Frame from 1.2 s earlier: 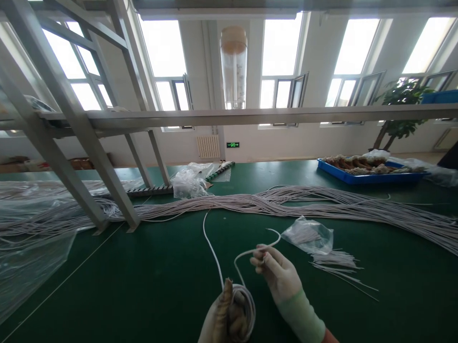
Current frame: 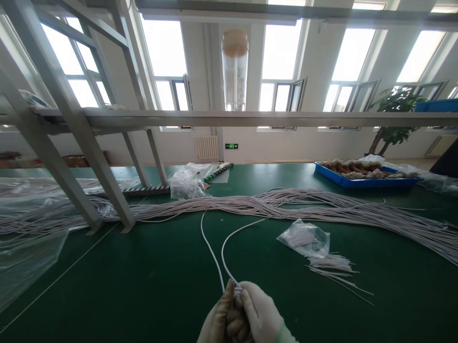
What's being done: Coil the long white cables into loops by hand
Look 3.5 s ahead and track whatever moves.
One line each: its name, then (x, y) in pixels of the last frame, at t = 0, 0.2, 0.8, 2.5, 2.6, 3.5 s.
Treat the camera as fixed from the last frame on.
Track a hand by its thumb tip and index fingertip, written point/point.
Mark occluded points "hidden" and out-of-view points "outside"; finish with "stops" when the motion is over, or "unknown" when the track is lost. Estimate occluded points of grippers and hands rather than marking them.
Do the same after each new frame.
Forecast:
coiled white cable: (236, 305) (240, 307) (246, 290) (235, 293) (235, 291) (246, 301)
left hand: (233, 286)/(235, 304) (241, 290)/(237, 296) (246, 281)/(243, 272) (232, 281)/(227, 269) (232, 284)/(228, 270) (241, 269)/(241, 281)
right hand: (241, 288)/(233, 298) (245, 291)/(236, 297) (249, 281)/(244, 282) (268, 287)/(266, 274) (308, 284)/(299, 278) (291, 295)/(280, 290)

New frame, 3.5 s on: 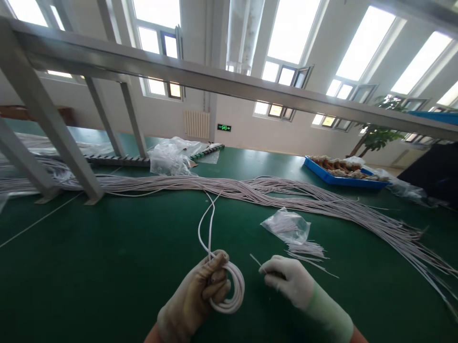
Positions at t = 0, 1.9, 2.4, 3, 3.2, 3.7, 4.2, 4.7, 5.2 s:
coiled white cable: (225, 285) (227, 286) (228, 288) (225, 292) (225, 298) (224, 302) (234, 287) (230, 300) (229, 293)
white twist tie: (258, 262) (230, 264) (232, 265) (239, 266) (239, 273) (238, 278) (245, 276) (243, 279) (242, 270)
left hand: (224, 253)/(222, 265) (232, 275)/(230, 260) (239, 267)/(232, 259) (234, 269)/(230, 264) (234, 275)/(233, 267) (230, 277)/(234, 265) (248, 283)/(246, 276) (239, 285)/(240, 272) (241, 273)/(238, 262)
right hand: (269, 277)/(258, 273) (236, 266)/(230, 254) (233, 253)/(227, 260) (242, 272)/(241, 273) (243, 276)/(235, 270) (241, 280)/(241, 283) (245, 274)/(253, 286) (247, 281)/(246, 283) (250, 256)/(243, 260)

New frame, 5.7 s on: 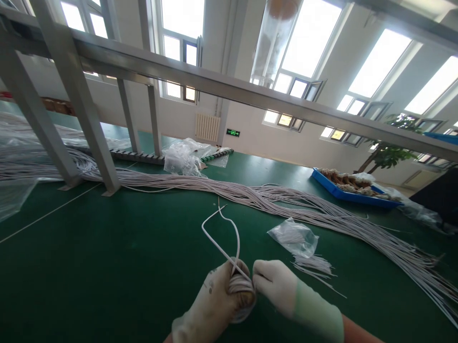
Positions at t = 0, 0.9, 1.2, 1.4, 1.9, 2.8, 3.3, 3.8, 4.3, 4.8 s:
coiled white cable: (242, 292) (241, 294) (241, 299) (242, 303) (241, 294) (238, 275) (238, 281) (234, 278) (233, 283) (232, 284)
left hand: (254, 290)/(250, 278) (257, 287)/(249, 274) (250, 285)/(249, 271) (250, 287)/(251, 274) (256, 278)/(250, 269) (230, 261)/(242, 264) (233, 287)/(238, 264) (226, 261)/(238, 263) (229, 273)/(236, 263) (227, 263)/(231, 260)
right hand: (255, 278)/(258, 288) (254, 278)/(258, 288) (257, 279)/(250, 277) (256, 279)/(256, 286) (257, 262)/(255, 272) (239, 292)/(236, 282) (247, 276)/(235, 278) (245, 282)/(242, 260) (243, 271)/(231, 267) (245, 263)/(230, 270)

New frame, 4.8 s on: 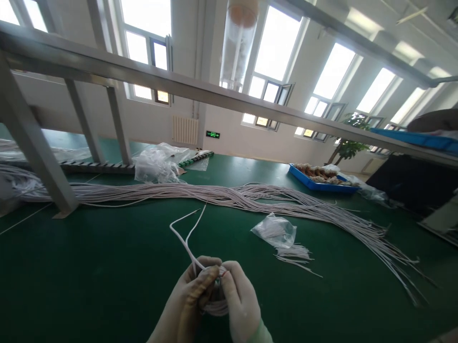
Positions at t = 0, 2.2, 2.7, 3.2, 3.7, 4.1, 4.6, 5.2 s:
coiled white cable: (215, 290) (222, 270) (221, 266) (214, 267) (217, 268) (219, 268) (221, 270) (224, 272)
left hand: (209, 269)/(214, 266) (222, 275)/(223, 262) unknown
right hand: (227, 265)/(214, 276) (242, 263)/(226, 266) (235, 264)/(223, 262) (244, 268)/(238, 257) (300, 254)/(296, 256) (306, 256)/(301, 257) (247, 280)/(241, 281) (239, 288)/(229, 283)

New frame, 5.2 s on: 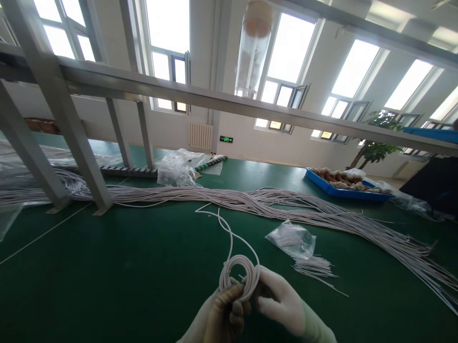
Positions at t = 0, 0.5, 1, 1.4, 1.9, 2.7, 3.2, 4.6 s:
coiled white cable: (238, 277) (239, 280) (239, 281) (249, 314) (255, 320) (247, 319) (248, 313) (245, 314)
white twist tie: (245, 278) (237, 281) (254, 275) hidden hidden hidden hidden (247, 278)
right hand: (254, 296)/(243, 289) (243, 274)/(241, 282) (253, 275)/(248, 286) (255, 284)/(247, 294) (261, 292)/(247, 275) (250, 306)/(241, 298) (254, 292)/(251, 298) (253, 279)/(245, 279)

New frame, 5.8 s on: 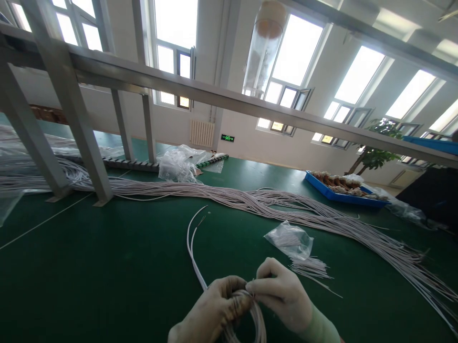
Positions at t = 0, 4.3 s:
right hand: (256, 293)/(248, 291) (237, 287)/(241, 278)

